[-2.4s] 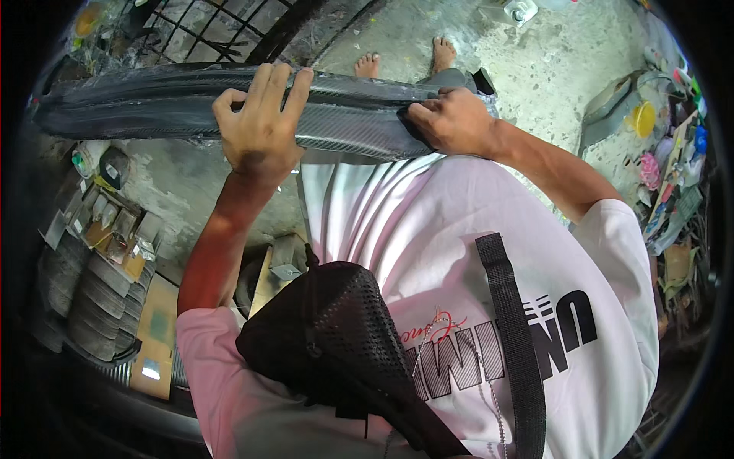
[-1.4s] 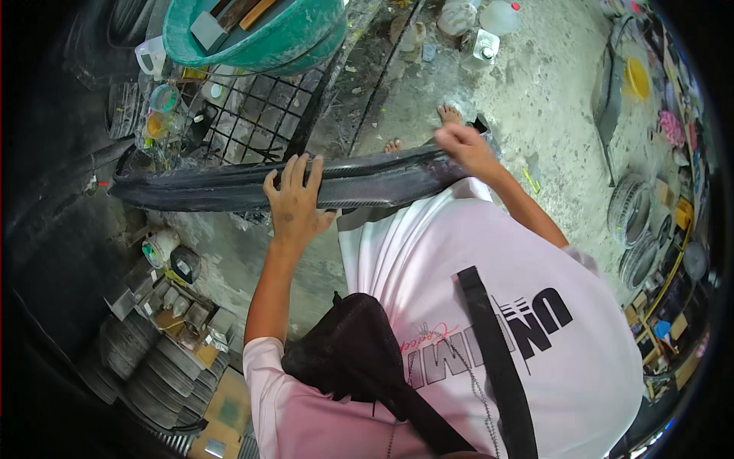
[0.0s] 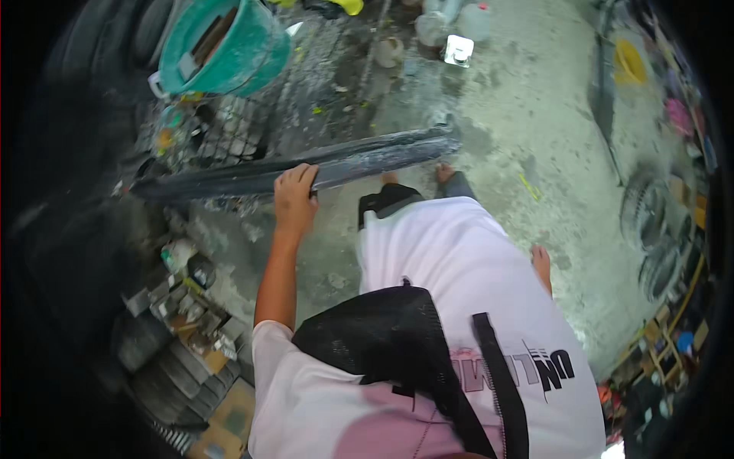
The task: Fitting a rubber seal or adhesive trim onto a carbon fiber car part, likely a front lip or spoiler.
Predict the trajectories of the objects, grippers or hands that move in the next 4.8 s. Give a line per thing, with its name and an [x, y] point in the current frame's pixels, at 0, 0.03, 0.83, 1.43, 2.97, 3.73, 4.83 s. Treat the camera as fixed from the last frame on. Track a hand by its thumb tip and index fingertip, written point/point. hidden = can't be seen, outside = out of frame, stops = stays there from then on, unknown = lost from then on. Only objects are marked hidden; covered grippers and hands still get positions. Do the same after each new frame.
long carbon fiber car lip: [307, 170] [306, 170] [268, 172] [240, 180] [169, 201] [212, 182] [191, 188]
small dark sandpaper piece: hidden hidden [533, 231] hidden [326, 246] hidden hidden
left hand: [305, 200]/[307, 176] [298, 199]/[299, 174] [295, 193]/[286, 169] [277, 199]/[261, 178] [176, 202]/[155, 188] [214, 202]/[206, 184] [178, 200]/[166, 176]
right hand: [524, 233]/[522, 238] [528, 245]/[526, 250] [524, 233]/[528, 236] [494, 249]/[502, 249] [325, 255]/[330, 250] [194, 187]/[195, 183] [270, 172]/[282, 179]

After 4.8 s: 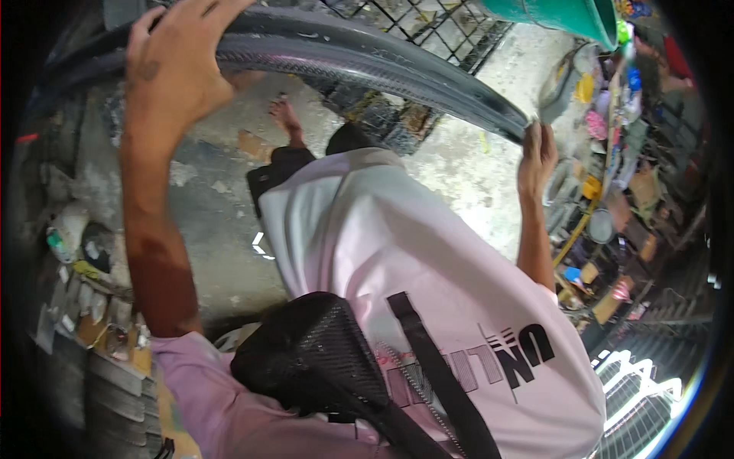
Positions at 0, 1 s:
long carbon fiber car lip: [298, 48] [344, 58]
left hand: [221, 67]/outside [336, 83]/[350, 45]
right hand: [533, 121]/[522, 127] [419, 242]/[415, 247]

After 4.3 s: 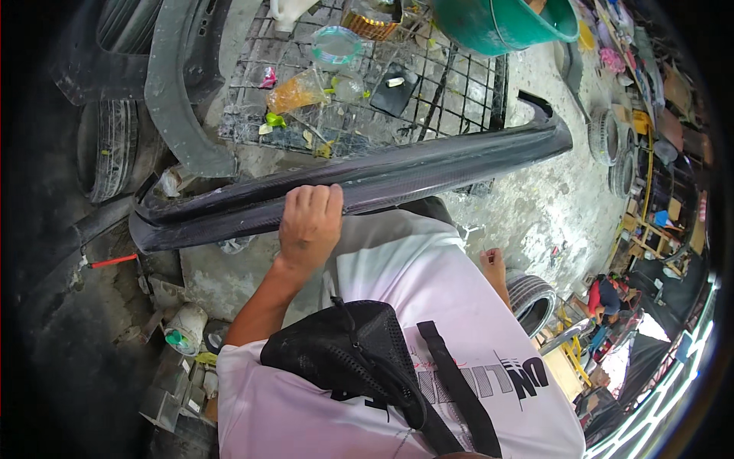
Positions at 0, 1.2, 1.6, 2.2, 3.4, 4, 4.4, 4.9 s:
long carbon fiber car lip: [356, 184] [382, 160] [394, 164] [403, 174] [388, 181] [393, 171] [393, 171] [385, 192]
left hand: [334, 211]/[335, 187] [410, 180]/[407, 131] [416, 180]/[412, 130] [418, 180]/[416, 136] [417, 188]/[417, 144] [415, 185]/[410, 136] [417, 186]/[411, 137] [422, 186]/[419, 151]
right hand: [480, 250]/[486, 253] [517, 157]/[519, 152] [491, 144]/[503, 142] [497, 149]/[494, 145] [490, 156]/[495, 157] [486, 151]/[497, 148] [485, 152]/[489, 150] [492, 155]/[493, 158]

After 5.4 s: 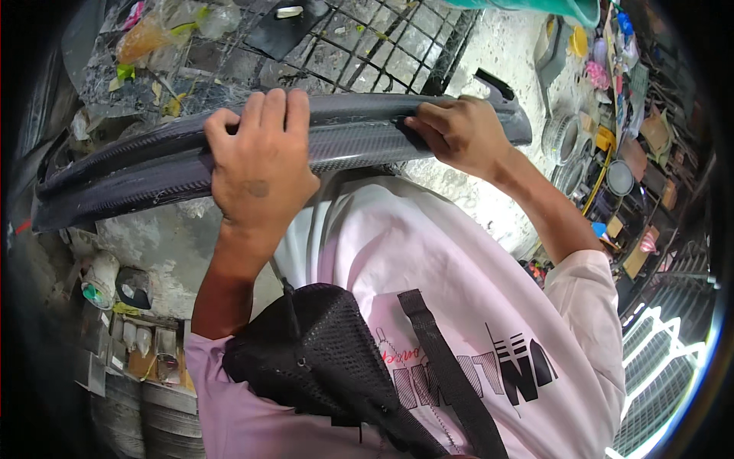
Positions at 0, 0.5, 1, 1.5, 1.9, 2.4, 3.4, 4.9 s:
long carbon fiber car lip: [292, 135] [291, 140] [278, 137] [317, 128] [343, 115] [349, 117] [318, 127] [315, 104]
small dark sandpaper piece: [401, 123] [398, 129] [401, 120] [498, 144] [448, 214] [479, 190] [513, 127] [478, 195]
left hand: [297, 152]/[297, 102] [298, 161]/[298, 102] [294, 134]/[302, 114] [318, 167]/[352, 107] [323, 162]/[351, 113] [355, 150]/[399, 112] [262, 171]/[303, 120] [308, 105]/[295, 57]
right hand: [409, 123]/[430, 125] [416, 129]/[419, 127] [409, 119]/[421, 121] [496, 149]/[484, 165] [449, 216]/[440, 226] [479, 194]/[474, 208] [511, 130]/[502, 138] [480, 200]/[474, 204]

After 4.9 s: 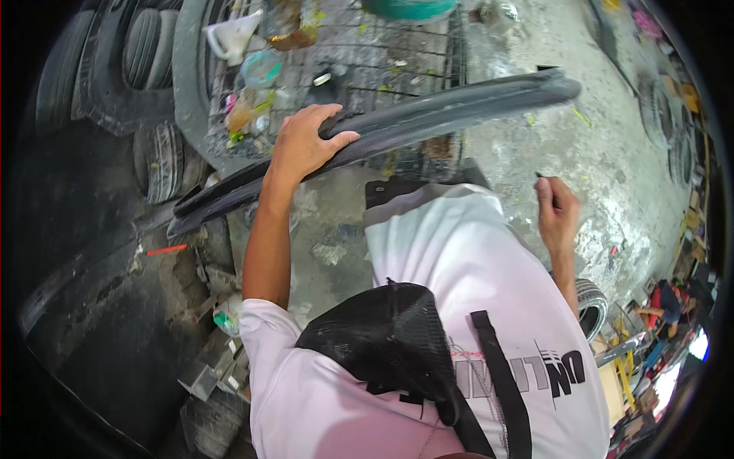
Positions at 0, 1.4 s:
long carbon fiber car lip: [361, 134] [427, 92]
left hand: [354, 135]/[337, 107] [487, 82]/[462, 57]
right hand: [541, 178]/[541, 187] [544, 266]/[535, 273]

